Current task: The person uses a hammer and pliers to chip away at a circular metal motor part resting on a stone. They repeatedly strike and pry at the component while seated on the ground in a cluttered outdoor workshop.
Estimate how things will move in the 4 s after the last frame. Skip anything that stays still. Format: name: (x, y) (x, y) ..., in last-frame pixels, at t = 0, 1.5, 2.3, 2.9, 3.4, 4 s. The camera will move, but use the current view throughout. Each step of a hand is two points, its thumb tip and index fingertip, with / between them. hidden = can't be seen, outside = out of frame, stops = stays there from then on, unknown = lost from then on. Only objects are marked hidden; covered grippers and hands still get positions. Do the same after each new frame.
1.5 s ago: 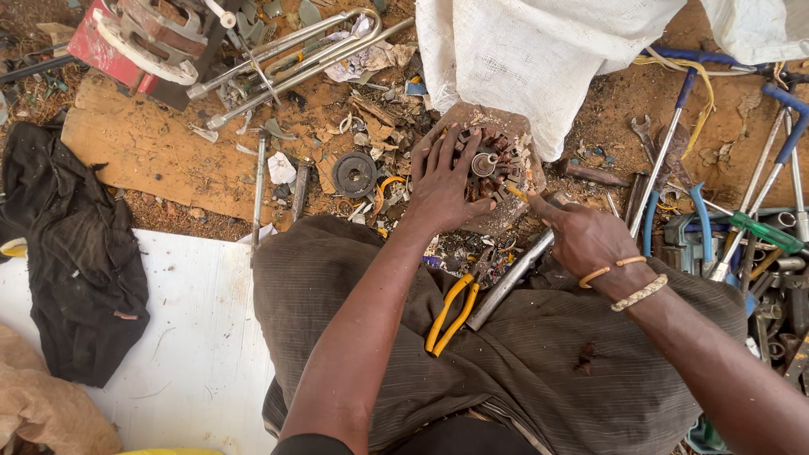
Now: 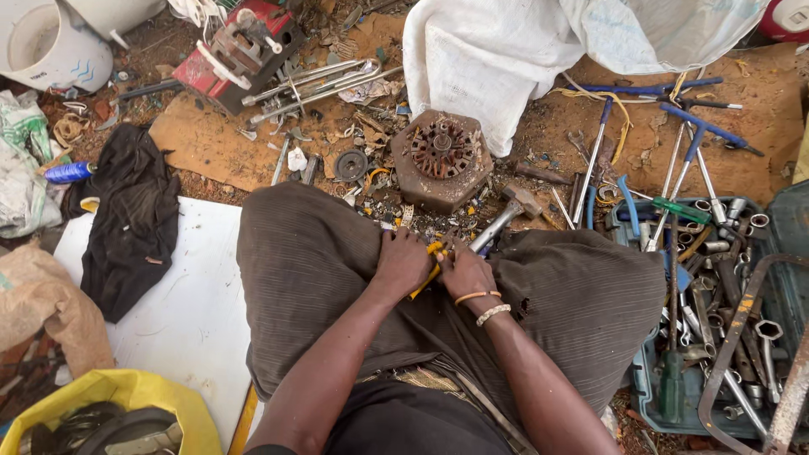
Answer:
yellow-handled pliers: (430, 274) (525, 225) (515, 212) (504, 236) (513, 275) (448, 285)
round slotted metal motor stator: (442, 148) (442, 148) (456, 156) (464, 164) (467, 161) (447, 164)
small yellow pry tool: (435, 248) hidden (419, 137) stops
clump of copper wire: hidden hidden (499, 186) (499, 192) (519, 219) hidden
left hand: (427, 260)/(419, 251) (441, 152)/(442, 157) (454, 177)/(438, 163) (452, 179)/(444, 168) (457, 173)/(447, 166) (455, 213)/(454, 223)
right hand: (442, 260)/(452, 239) (519, 254)/(541, 222) (536, 233)/(535, 201) (492, 255)/(499, 249) (503, 287)/(506, 270) (437, 288)/(443, 280)

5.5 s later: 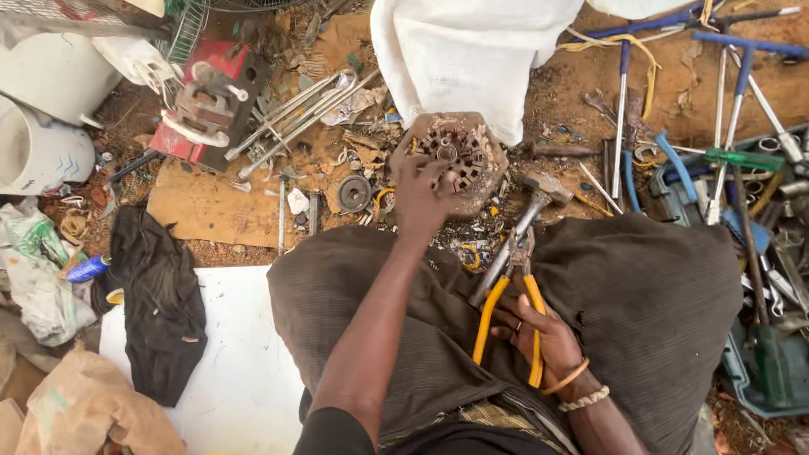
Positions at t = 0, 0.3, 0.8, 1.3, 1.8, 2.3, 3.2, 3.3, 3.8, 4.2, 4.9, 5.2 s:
yellow-handled pliers: (516, 288) (516, 289) (513, 292) (511, 293) (512, 290) (511, 288) (546, 210) (549, 210) (544, 206) (532, 214) (479, 310) (488, 310)
round slotted metal motor stator: (451, 157) (450, 158) (451, 163) (453, 170) (464, 174) (465, 174) (470, 173) (473, 172) (470, 173) (472, 173) (466, 175) (460, 173)
left hand: (452, 180)/(445, 163) (464, 186)/(459, 166) (456, 182)/(449, 176) (460, 193)/(455, 186) (466, 196)/(461, 188) (471, 195)/(468, 189) (465, 193)/(463, 187) (466, 194)/(465, 191) (467, 191)/(464, 189) (468, 188)/(464, 186) (431, 205)/(438, 196) (454, 202)/(453, 191)
right hand: (523, 298)/(509, 279) (524, 297)/(511, 277) (520, 297)/(509, 279) (518, 298)/(507, 278) (522, 294)/(508, 269) (523, 291)/(510, 267) (552, 234)/(544, 189) (558, 238)/(532, 194) (561, 216)/(519, 190) (536, 235)/(537, 205) (479, 308)/(468, 316) (485, 306)/(469, 309)

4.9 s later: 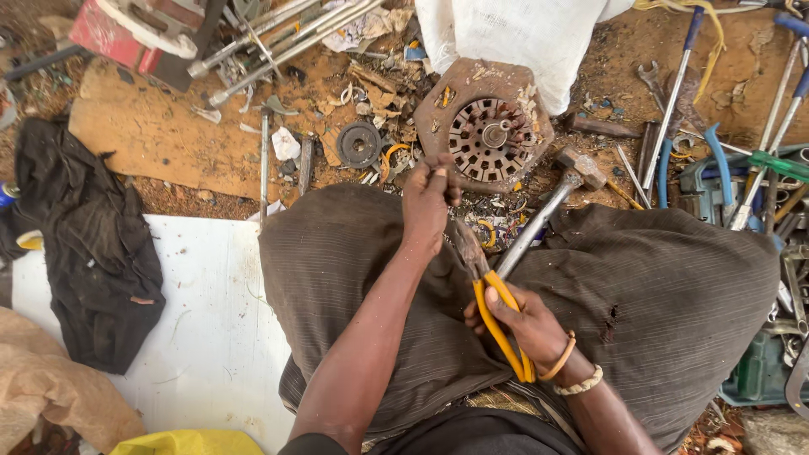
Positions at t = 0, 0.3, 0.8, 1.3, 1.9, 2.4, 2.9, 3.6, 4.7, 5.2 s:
yellow-handled pliers: (488, 291) (493, 289) (485, 287) (484, 287) (490, 283) (490, 283) (493, 281) (493, 283) (489, 284) (510, 275)
left hand: (447, 168)/(455, 159) (472, 168)/(471, 154) (471, 161)/(468, 153) (471, 164)/(476, 159) (437, 160)/(435, 165) (476, 160)/(471, 159) (467, 152)/(475, 156) (475, 144)/(464, 152) (490, 164)/(483, 168) (458, 179)/(449, 184)
right hand: (491, 290)/(472, 294) (493, 287)/(471, 285) (484, 286)/(462, 283) (482, 284)/(462, 286) (489, 278)/(468, 279) (489, 277)/(470, 279) (492, 274)/(471, 274) (491, 276)/(470, 277) (486, 278)/(467, 278) (514, 268)/(491, 265)

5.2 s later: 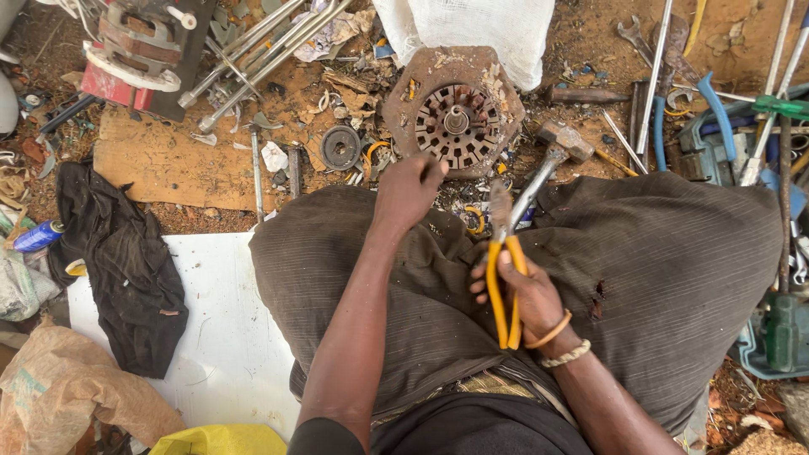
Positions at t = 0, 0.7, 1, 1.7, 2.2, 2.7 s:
yellow-handled pliers: (503, 259) (534, 240) (517, 245) (468, 292) (520, 255) (592, 171)
left hand: (442, 168)/(436, 174) (427, 195)/(427, 193) (423, 154)/(417, 152) (673, 291)/(679, 261) (431, 152)/(403, 122) (477, 179)/(448, 94)
right hand: (505, 252)/(485, 251) (533, 235)/(511, 226) (520, 233)/(498, 229) (476, 237)/(465, 233) (520, 246)/(497, 244) (575, 178)/(585, 163)

